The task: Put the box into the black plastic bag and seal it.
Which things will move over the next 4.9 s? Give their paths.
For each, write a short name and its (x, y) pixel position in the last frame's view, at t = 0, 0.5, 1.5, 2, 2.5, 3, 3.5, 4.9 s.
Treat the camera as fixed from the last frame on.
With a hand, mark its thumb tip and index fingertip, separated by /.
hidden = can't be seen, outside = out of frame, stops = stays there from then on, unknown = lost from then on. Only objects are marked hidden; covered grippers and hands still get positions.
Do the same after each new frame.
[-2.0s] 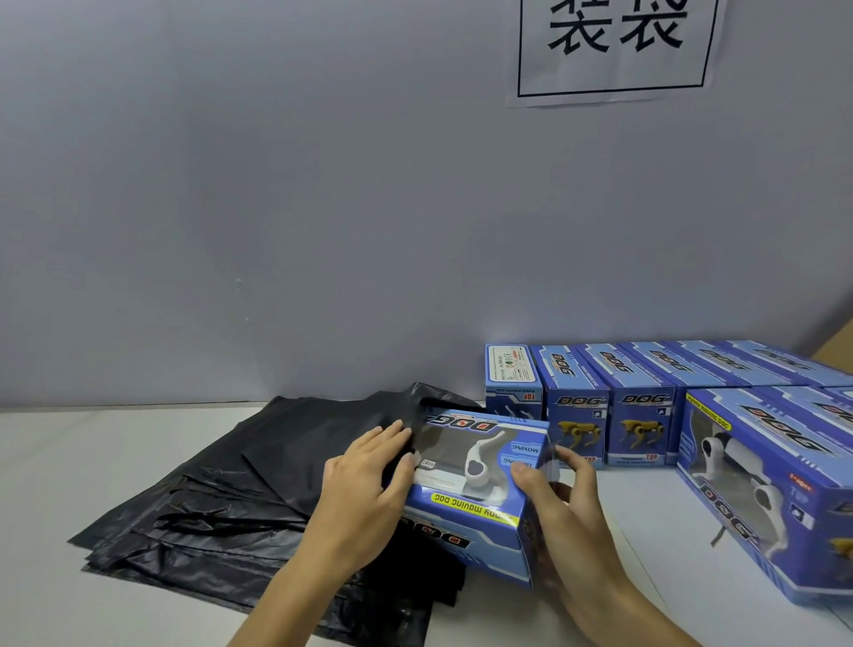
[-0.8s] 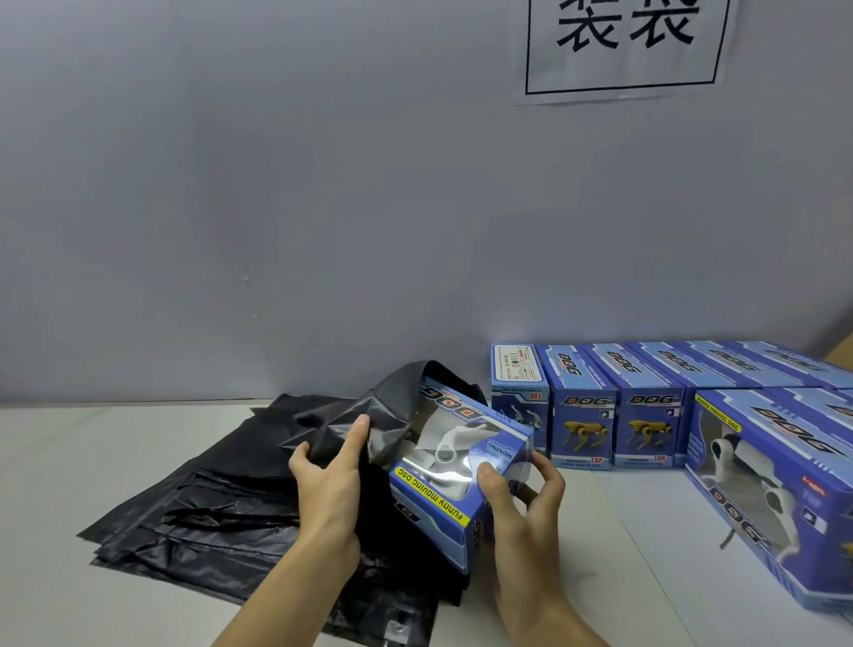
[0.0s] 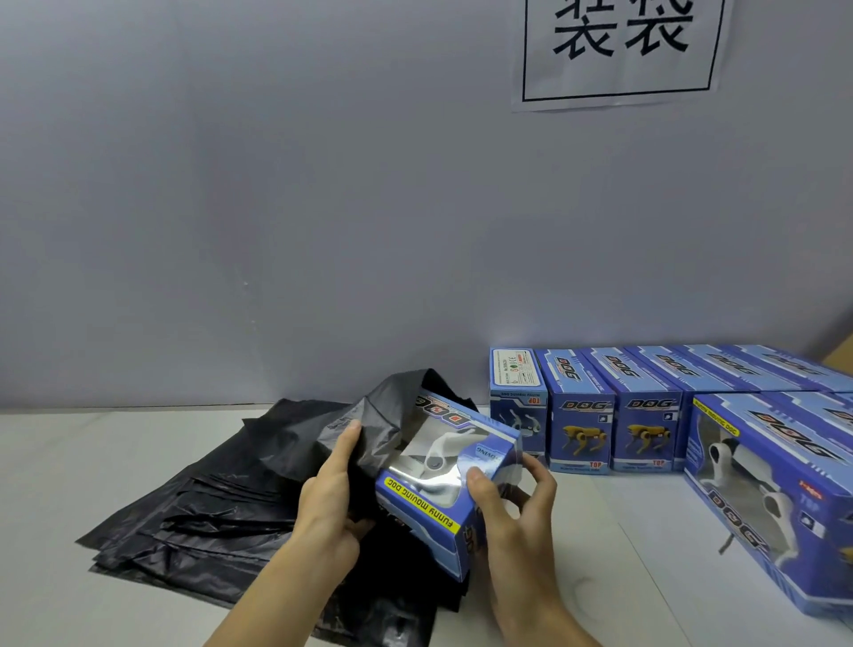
blue toy dog box: (446, 478) (460, 467) (390, 491) (384, 532) (382, 541) (388, 552) (388, 545) (405, 508)
black plastic bag: (353, 434) (367, 435) (354, 420) (389, 431) (392, 431) (395, 429) (401, 428) (403, 428)
left hand: (368, 425)/(374, 448) (377, 419)/(391, 444) (347, 422)/(376, 438) (368, 442)/(376, 454) (375, 433)/(342, 379) (429, 480)/(409, 449) (373, 458)/(374, 461) (423, 513)/(400, 435)
right hand: (471, 477)/(507, 448) (490, 442)/(524, 440) (482, 448)/(487, 447) (480, 482)/(486, 503) (471, 491)/(483, 509) (465, 500)/(480, 515) (466, 500)/(472, 507) (486, 496)/(488, 511)

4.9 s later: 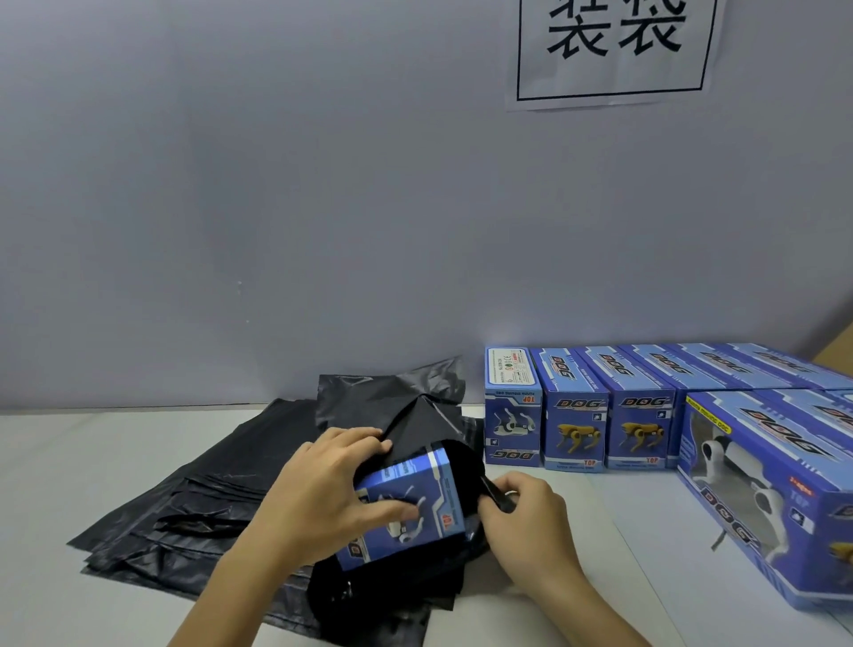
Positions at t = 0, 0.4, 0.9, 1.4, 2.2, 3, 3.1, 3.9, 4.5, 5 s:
blue toy dog box: (400, 507) (402, 487) (402, 512) (407, 500) (385, 500) (396, 499) (398, 499) hidden hidden hidden
black plastic bag: (397, 427) (408, 420) (403, 432) (408, 435) (403, 449) (412, 457) (414, 460) (411, 478) (413, 474) (411, 463)
left hand: (417, 512)/(394, 434) (415, 491)/(384, 417) (389, 534)/(362, 435) (386, 493)/(344, 470) (343, 481)/(341, 444) (370, 493)/(374, 450) (363, 491)/(378, 435) (311, 521)/(355, 532) (358, 617)/(387, 559) (348, 524)/(365, 542)
right hand: (481, 494)/(482, 510) (476, 493)/(483, 509) (487, 489)/(482, 497) (498, 493)/(498, 491) (434, 520)/(437, 527) (482, 511)/(479, 470) (471, 513)/(474, 456) (530, 524)/(476, 537) (484, 588)/(471, 564) (492, 523)/(482, 533)

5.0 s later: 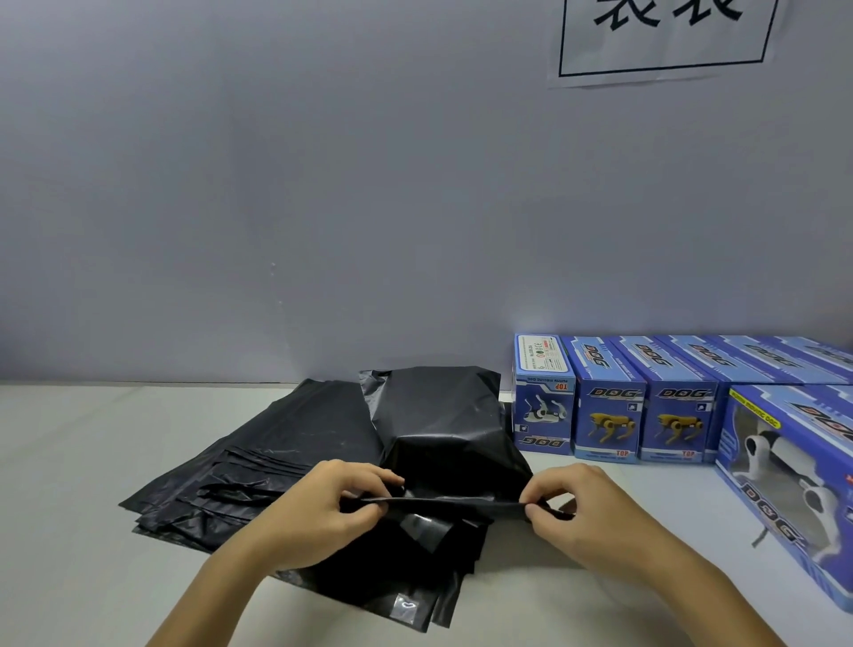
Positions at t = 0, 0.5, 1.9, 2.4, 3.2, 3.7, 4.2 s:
black plastic bag: (444, 444) (442, 442) (450, 434) (454, 454) stops
left hand: (382, 500)/(399, 517) (377, 484)/(406, 491) (370, 429)/(402, 418) (374, 428)/(383, 453) (387, 464)/(387, 481) (393, 459)/(406, 468) (400, 454)/(422, 458)
right hand: (524, 506)/(515, 516) (517, 514)/(514, 514) (543, 431)/(530, 457) (543, 429)/(541, 461) (520, 466)/(517, 479) (527, 471)/(512, 470) (492, 463)/(484, 472)

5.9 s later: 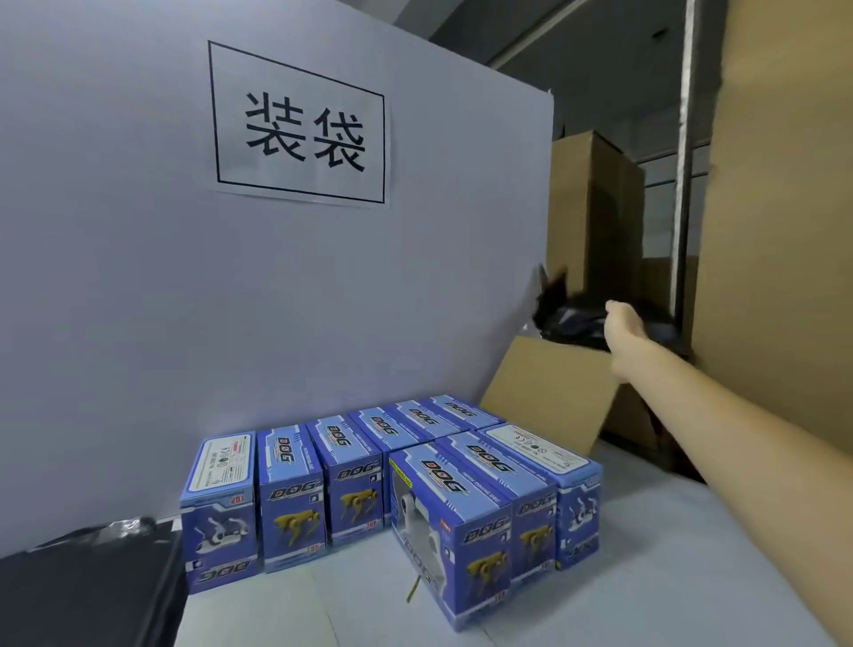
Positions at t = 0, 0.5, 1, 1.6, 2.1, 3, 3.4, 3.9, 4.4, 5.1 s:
blue toy dog box: (450, 531) (450, 531) (450, 531) (449, 540) (373, 561) (139, 642) (242, 582) (295, 553) (296, 558) (279, 572)
black plastic bag: (87, 594) (87, 594) (87, 594) (87, 594) (87, 594) (87, 594) (87, 594) outside outside outside

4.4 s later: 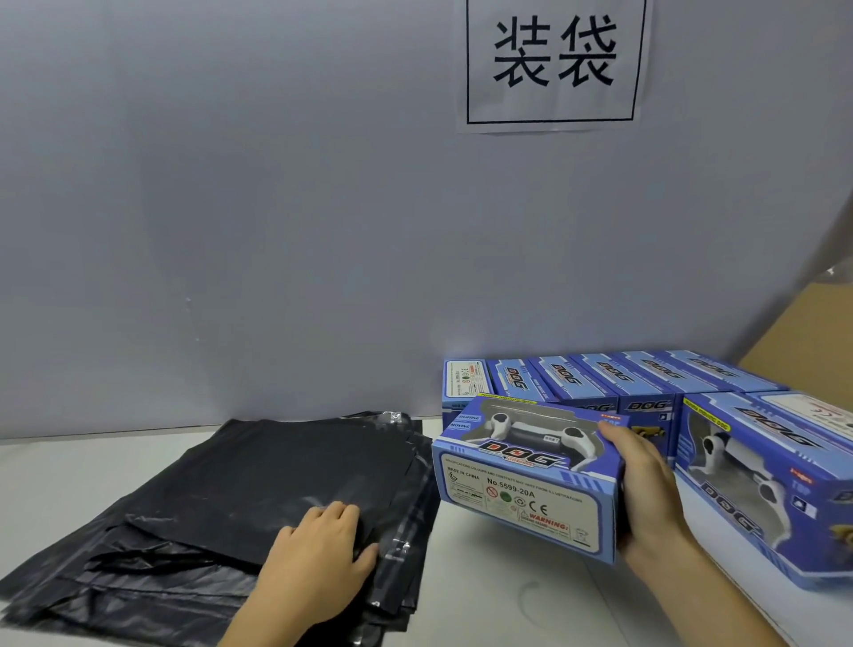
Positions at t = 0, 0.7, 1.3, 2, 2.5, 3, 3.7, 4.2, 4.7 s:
blue toy dog box: (530, 474) (517, 481) (475, 542) (481, 499) (457, 536) (449, 514) (451, 520) (459, 523) (475, 516)
black plastic bag: (300, 487) (276, 488) (252, 496) (248, 494) (249, 493) (275, 481) (291, 489) (319, 469) (364, 459)
left hand: (380, 532)/(362, 523) (324, 518)/(324, 524) (317, 483)/(326, 471) (339, 501)/(363, 466) (344, 486)/(352, 441) (339, 503)/(374, 429) (378, 516)/(414, 428) (427, 515)/(432, 438) (309, 456)/(262, 469)
right hand: (595, 422)/(586, 426) (581, 426)/(566, 433) (528, 463)/(498, 478) (541, 446)/(518, 464) (514, 462)/(485, 481) (508, 455)/(509, 468) (493, 467)/(496, 475) (487, 471)/(493, 470) (510, 464)/(514, 467)

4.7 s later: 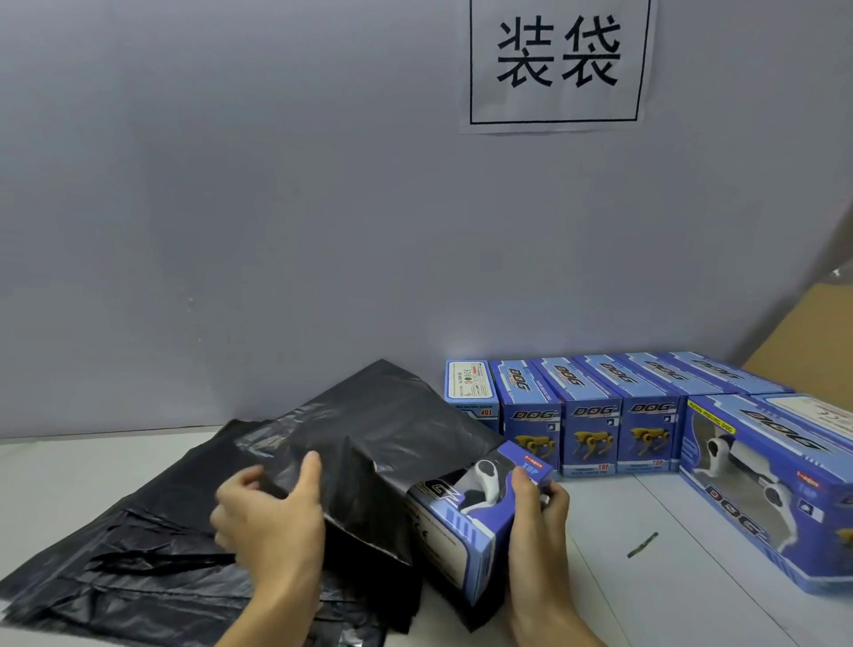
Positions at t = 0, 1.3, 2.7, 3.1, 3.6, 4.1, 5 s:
black plastic bag: (367, 460) (414, 468) (356, 515) (354, 518) (351, 502) (362, 499) (361, 474)
left hand: (310, 456)/(263, 469) (390, 462)/(411, 485) (303, 483)/(318, 479) (264, 541)/(308, 560) (255, 539)/(292, 555) (299, 614)/(335, 572) (291, 498)/(303, 487)
right hand: (513, 465)/(516, 468) (442, 503)/(471, 477) (490, 473)/(460, 481) (473, 533)/(430, 529) (482, 528)/(449, 539) (484, 510)/(468, 497) (484, 485)/(475, 485)

